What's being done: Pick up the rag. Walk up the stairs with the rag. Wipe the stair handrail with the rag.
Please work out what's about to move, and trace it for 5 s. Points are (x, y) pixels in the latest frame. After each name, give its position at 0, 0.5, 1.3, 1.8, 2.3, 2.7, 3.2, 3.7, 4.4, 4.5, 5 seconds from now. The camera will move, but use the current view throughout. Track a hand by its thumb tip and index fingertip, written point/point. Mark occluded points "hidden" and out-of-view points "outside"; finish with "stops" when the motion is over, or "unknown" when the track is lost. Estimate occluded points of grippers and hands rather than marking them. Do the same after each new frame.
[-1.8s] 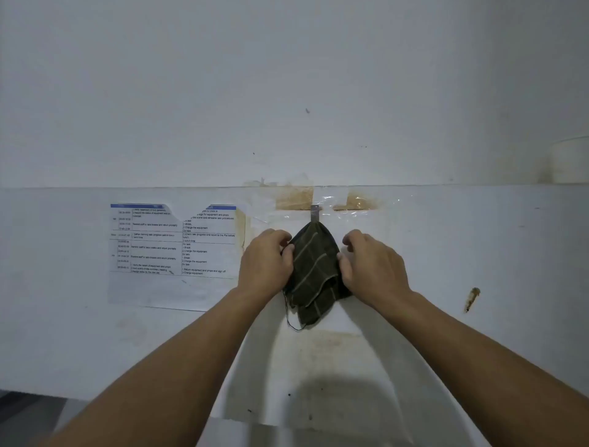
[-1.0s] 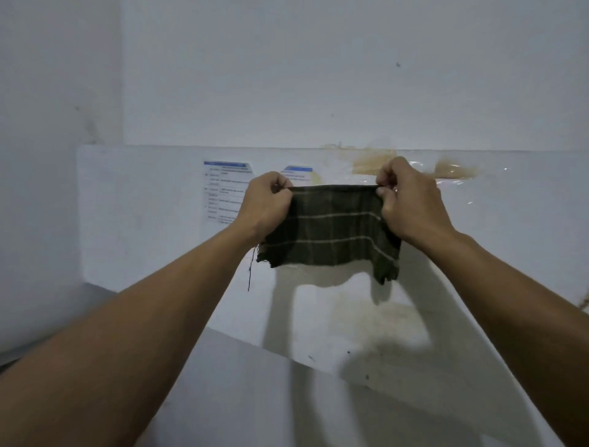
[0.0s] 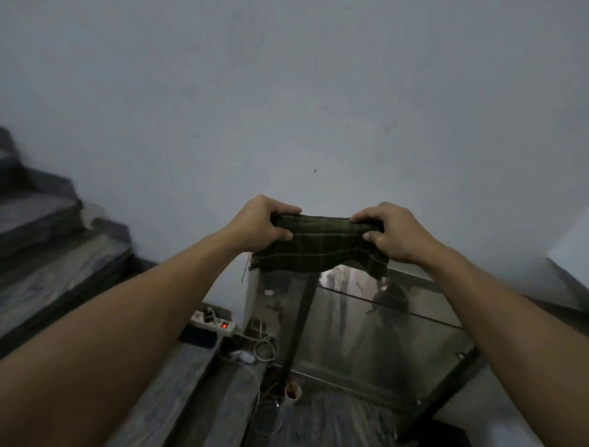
dark green plaid rag: (320, 241) (120, 224) outside hidden hidden hidden hidden hidden hidden hidden hidden
left hand: (290, 235)/(299, 210) (65, 225)/(62, 198) outside unknown
right hand: (365, 233)/(351, 220) (172, 201)/(152, 195) outside unknown

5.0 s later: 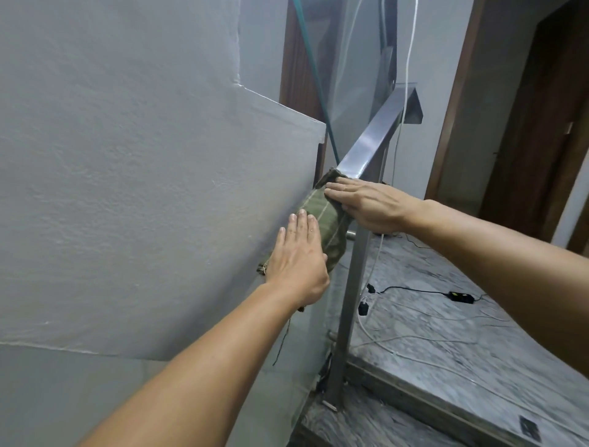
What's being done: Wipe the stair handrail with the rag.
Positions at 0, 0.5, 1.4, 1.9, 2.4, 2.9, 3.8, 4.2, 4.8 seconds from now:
dark green plaid rag: (325, 224) (312, 238) outside hidden hidden hidden hidden hidden hidden
left hand: (321, 249)/(308, 210) (307, 269)/(293, 228) outside unknown
right hand: (343, 203)/(326, 188) (330, 227)/(314, 197) outside/(129, 446) outside unknown

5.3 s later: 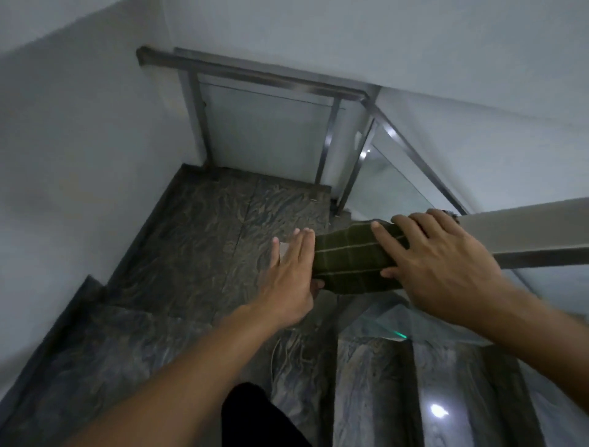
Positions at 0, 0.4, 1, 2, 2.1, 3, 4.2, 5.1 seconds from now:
dark green plaid rag: (350, 258) (366, 257) (330, 256) (286, 282) (279, 284) (278, 281) (312, 258) (337, 264)
left hand: (322, 278)/(312, 223) (330, 278)/(347, 231) (298, 258)/(330, 233) (286, 261)/(292, 267) (280, 260)/(291, 274) (265, 257)/(288, 266) (331, 264)/(344, 276) (357, 267)/(371, 275)
right hand: (385, 266)/(390, 225) (380, 266)/(405, 226) (334, 285)/(367, 241) (268, 308)/(290, 291) (260, 309)/(288, 297) (262, 294)/(282, 308) (285, 229)/(300, 246) (310, 237)/(328, 250)

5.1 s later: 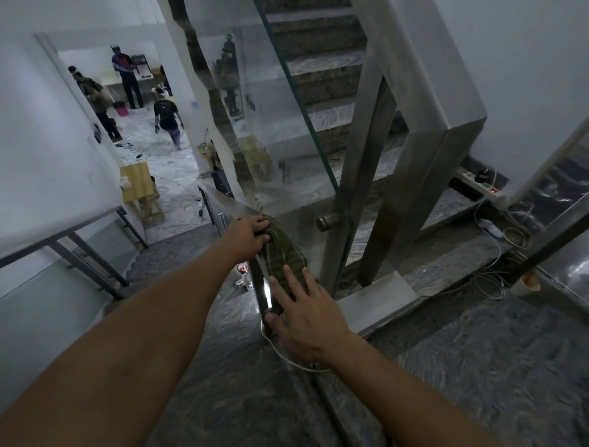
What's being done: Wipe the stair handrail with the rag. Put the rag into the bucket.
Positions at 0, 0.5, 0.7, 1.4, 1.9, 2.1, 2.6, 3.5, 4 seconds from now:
dark green plaid rag: (283, 255) (298, 291) (317, 303) (378, 308) (446, 297) (473, 300) outside outside outside
left hand: (268, 236)/(267, 220) (281, 276)/(279, 255) (296, 294)/(290, 275) (372, 339)/(360, 319) (415, 306)/(428, 287) (442, 296)/(435, 295) outside outside outside
right hand: (267, 313)/(271, 274) (304, 367)/(294, 335) (350, 360)/(330, 337) (411, 313)/(397, 310) (493, 311)/(472, 298) (522, 315)/(503, 302) outside outside outside

